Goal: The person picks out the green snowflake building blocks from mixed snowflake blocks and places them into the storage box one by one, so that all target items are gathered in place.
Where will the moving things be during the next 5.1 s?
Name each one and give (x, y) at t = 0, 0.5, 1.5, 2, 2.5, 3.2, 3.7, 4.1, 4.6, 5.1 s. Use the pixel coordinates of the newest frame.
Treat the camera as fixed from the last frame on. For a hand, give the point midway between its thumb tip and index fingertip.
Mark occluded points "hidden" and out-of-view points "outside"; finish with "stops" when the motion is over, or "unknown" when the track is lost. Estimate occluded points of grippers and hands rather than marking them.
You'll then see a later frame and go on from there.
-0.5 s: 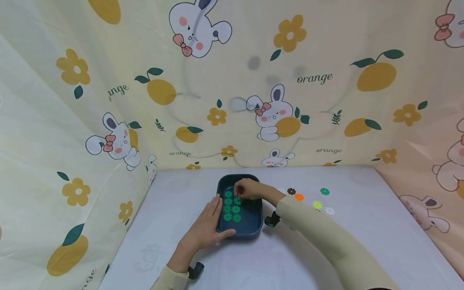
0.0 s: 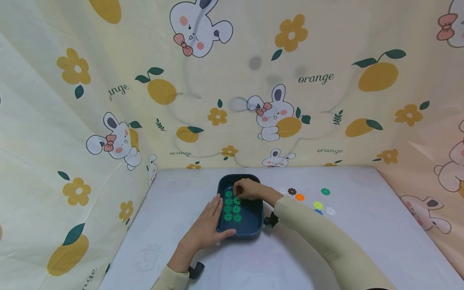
green snowflake block: (326, 192) (326, 192) (326, 191) (325, 191) (321, 190) (282, 183) (257, 185) (243, 188) (238, 192) (237, 193)
right hand: (241, 197) (250, 188) (317, 186) (331, 192) (326, 190) (288, 181) (262, 183) (249, 185) (242, 188) (241, 190)

